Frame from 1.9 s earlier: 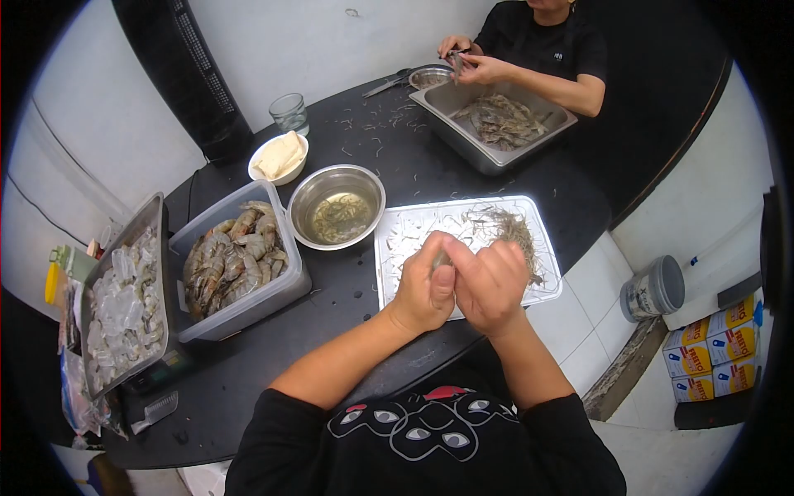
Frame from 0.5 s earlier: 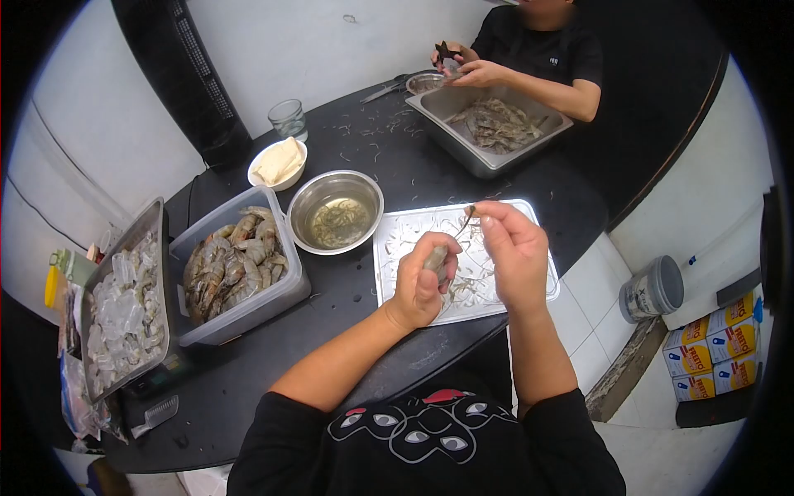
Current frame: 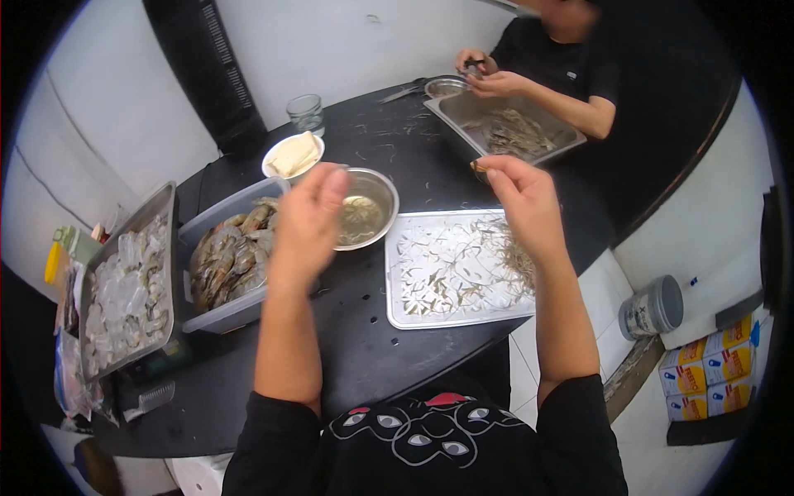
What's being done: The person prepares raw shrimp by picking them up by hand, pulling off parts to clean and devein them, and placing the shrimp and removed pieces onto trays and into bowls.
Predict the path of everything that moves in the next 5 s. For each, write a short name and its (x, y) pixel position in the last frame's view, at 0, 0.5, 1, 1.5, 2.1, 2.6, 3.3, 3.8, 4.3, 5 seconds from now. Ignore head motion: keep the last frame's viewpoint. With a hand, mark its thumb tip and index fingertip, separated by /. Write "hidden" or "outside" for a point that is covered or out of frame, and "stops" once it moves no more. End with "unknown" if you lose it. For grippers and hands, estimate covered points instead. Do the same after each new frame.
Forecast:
left hand: (344, 171)/(347, 182) (195, 208)/(174, 197) (208, 197)/(192, 185) (220, 197)/(208, 181) (264, 130)/(265, 108) (338, 157)/(331, 131) (424, 225)/(424, 180) stops
right hand: (490, 173)/(475, 165) (370, 201)/(365, 198) (381, 204)/(378, 202) (382, 204)/(375, 203) (574, 232)/(567, 227) (581, 220)/(577, 212) (583, 225)/(579, 217) unknown

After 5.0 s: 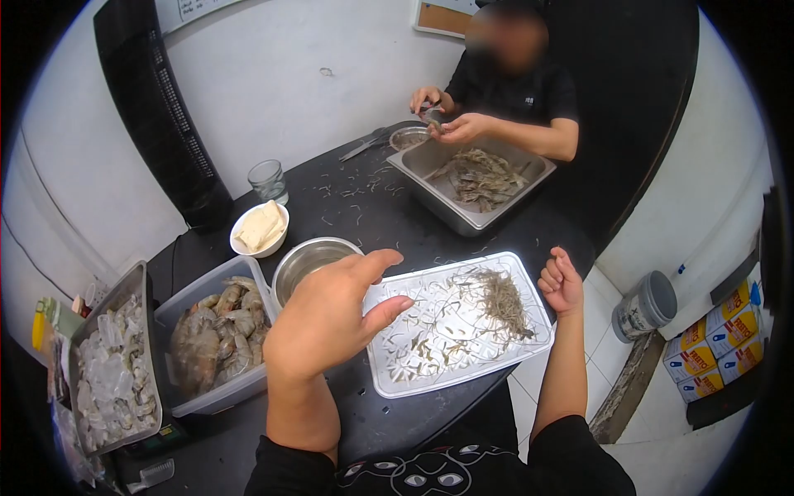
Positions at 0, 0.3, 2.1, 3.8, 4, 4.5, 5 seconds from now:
left hand: (399, 306)/(392, 259) (401, 304)/(394, 260) (413, 306)/(407, 265) stops

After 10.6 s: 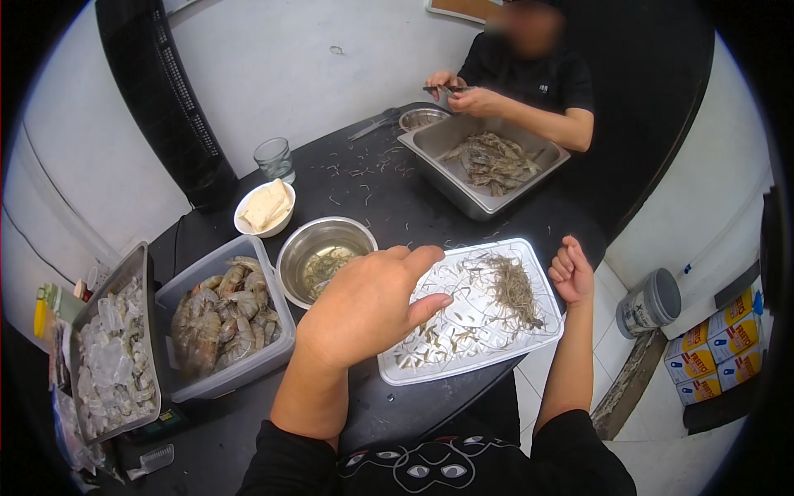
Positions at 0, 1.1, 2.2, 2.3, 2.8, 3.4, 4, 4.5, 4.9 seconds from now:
grey raw shrimp: hidden hidden hidden hidden hidden (456, 308) (461, 322) (446, 280) (439, 303)

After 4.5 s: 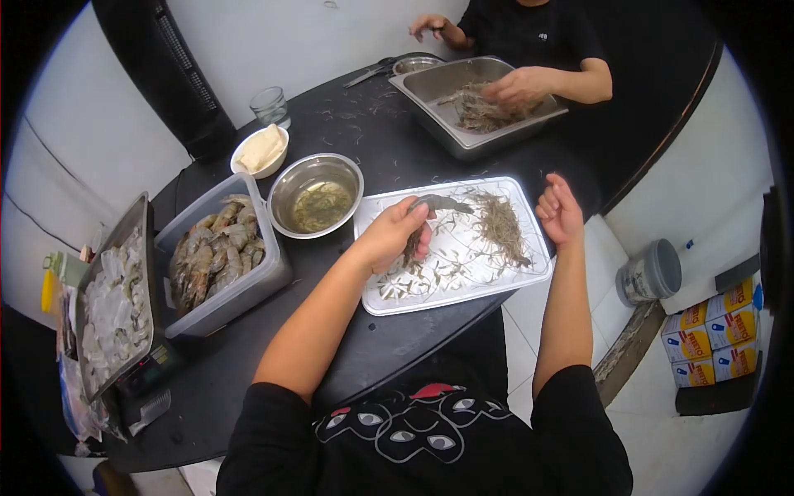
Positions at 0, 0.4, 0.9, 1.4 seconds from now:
grey raw shrimp: (424, 205) (411, 219) (411, 239) (401, 240)
left hand: (429, 211)/(433, 214) (424, 218)/(425, 220) (383, 206)/(438, 233) (384, 253)/(424, 225)
right hand: (555, 185)/(548, 177) (448, 225)/(447, 211) (434, 233)/(431, 218) (442, 270)/(419, 241)

